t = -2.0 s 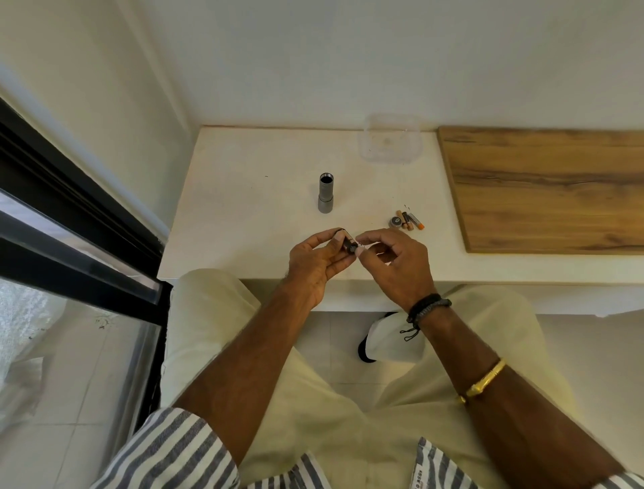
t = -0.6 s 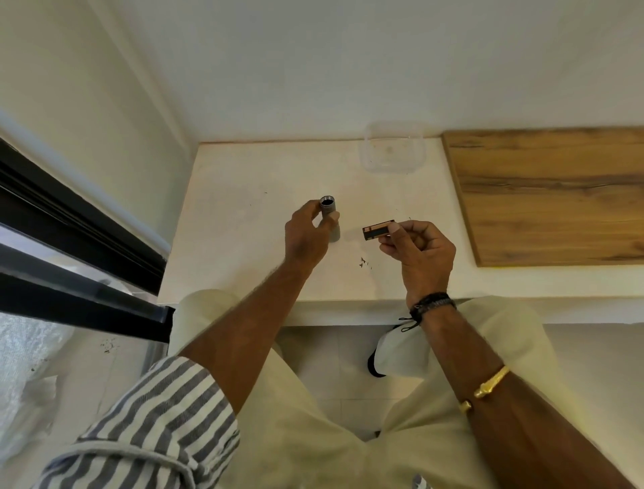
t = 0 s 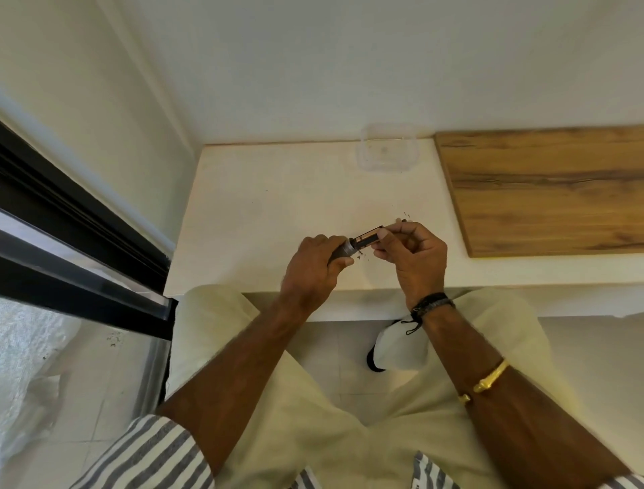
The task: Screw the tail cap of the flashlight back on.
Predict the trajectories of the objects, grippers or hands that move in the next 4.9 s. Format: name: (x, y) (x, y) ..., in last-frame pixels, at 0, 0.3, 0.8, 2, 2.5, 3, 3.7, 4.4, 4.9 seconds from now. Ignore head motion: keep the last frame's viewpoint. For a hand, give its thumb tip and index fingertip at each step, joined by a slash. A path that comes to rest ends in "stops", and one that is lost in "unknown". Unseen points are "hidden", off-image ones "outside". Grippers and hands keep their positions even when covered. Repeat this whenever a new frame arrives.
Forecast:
gray flashlight tail cap: (394, 230) (394, 230) (394, 230) (384, 230) (366, 252) (360, 258) (359, 260) (363, 256) (360, 261)
left hand: (347, 255)/(345, 242) (348, 257)/(345, 244) (355, 255)/(352, 242) (348, 248)/(341, 240) (343, 260)/(345, 249) (343, 261)/(347, 251) (343, 262)/(346, 254) stops
right hand: (383, 233)/(387, 229) (380, 239)/(384, 233) (369, 246)/(369, 244) (381, 238)/(384, 225) (369, 259)/(368, 242) (368, 265)/(360, 248) (364, 261)/(361, 249) (362, 258)/(364, 242) (360, 263)/(363, 251)

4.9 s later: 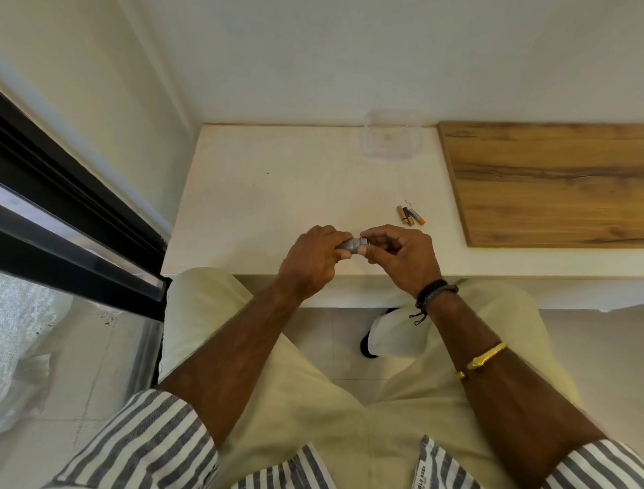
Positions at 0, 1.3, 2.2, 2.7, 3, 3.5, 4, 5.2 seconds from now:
right hand: (361, 247)/(364, 235) (360, 251)/(359, 233) (368, 232)/(374, 261) (365, 241)/(368, 245) (370, 229)/(372, 253) (371, 233)/(374, 258) (365, 250)/(365, 237) (361, 252)/(364, 240)

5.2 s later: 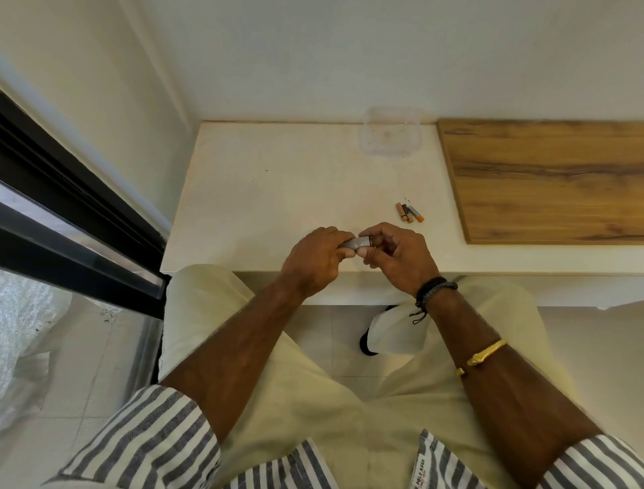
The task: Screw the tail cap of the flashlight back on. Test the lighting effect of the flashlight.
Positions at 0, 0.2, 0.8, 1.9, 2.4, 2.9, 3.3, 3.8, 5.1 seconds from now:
gray metal flashlight: (347, 244) (345, 246) (356, 230) (400, 239) (397, 240) (388, 239) (399, 209) (406, 213) (417, 233)
gray flashlight tail cap: (365, 241) (365, 244) (381, 220) (430, 234) (427, 236) (417, 222) (409, 211) (417, 214) (448, 229)
left hand: (350, 247)/(352, 245) (351, 248)/(353, 245) (347, 224)/(349, 220) (278, 200)/(324, 212) (284, 201)/(328, 215) (285, 200)/(329, 215) (273, 199)/(318, 210) (270, 199)/(313, 209) (284, 199)/(327, 218)
right hand: (360, 249)/(363, 237) (358, 251)/(363, 240) (379, 222)/(373, 219) (428, 229)/(415, 221) (424, 233)/(416, 225) (393, 221)/(395, 214) (381, 214)/(396, 197) (393, 211)/(403, 202) (443, 224)/(427, 219)

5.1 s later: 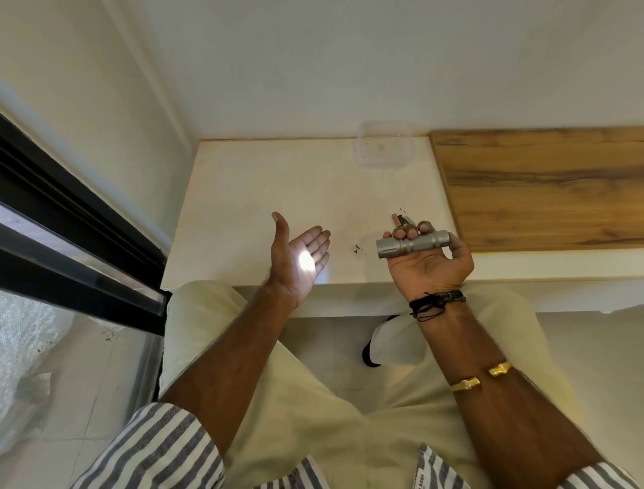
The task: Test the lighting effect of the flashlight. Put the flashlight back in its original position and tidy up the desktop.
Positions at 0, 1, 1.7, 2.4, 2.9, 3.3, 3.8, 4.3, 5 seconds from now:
gray metal flashlight: (413, 243) (364, 241) (319, 190) (301, 133) (301, 128) stops
gray flashlight tail cap: (443, 238) (379, 227) (324, 175) (300, 119) (301, 114) (300, 109) stops
left hand: (281, 214)/(324, 231) (356, 260)/(348, 235) (317, 207)/(315, 192) (301, 142)/(303, 143) (302, 137)/(302, 132) (301, 135)/(300, 127) (299, 144)/(295, 134) (359, 201)/(358, 190) (395, 218)/(406, 207)
right hand: (438, 233)/(422, 229) (366, 226)/(362, 219) (317, 195)/(322, 183) (298, 136)/(303, 123) (300, 132)/(304, 119) (300, 130)/(304, 116) (326, 137)/(330, 128) (397, 184)/(395, 180) (419, 225)/(418, 217)

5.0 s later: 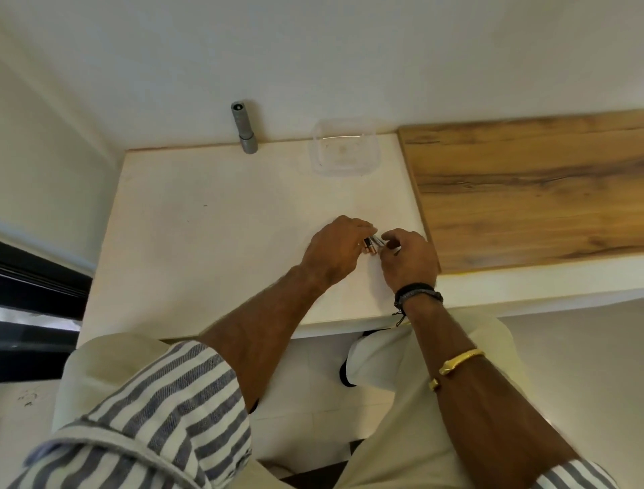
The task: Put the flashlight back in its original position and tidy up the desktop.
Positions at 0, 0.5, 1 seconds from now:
pair of copper and black batteries: (369, 246) (364, 248) (349, 208)
silver battery with orange end: (382, 243) (383, 242) (369, 199)
left hand: (359, 240)/(372, 226) (359, 250)/(360, 244) (348, 206)/(346, 207)
right hand: (387, 245)/(386, 234) (388, 246)/(385, 237) (374, 202)/(370, 191)

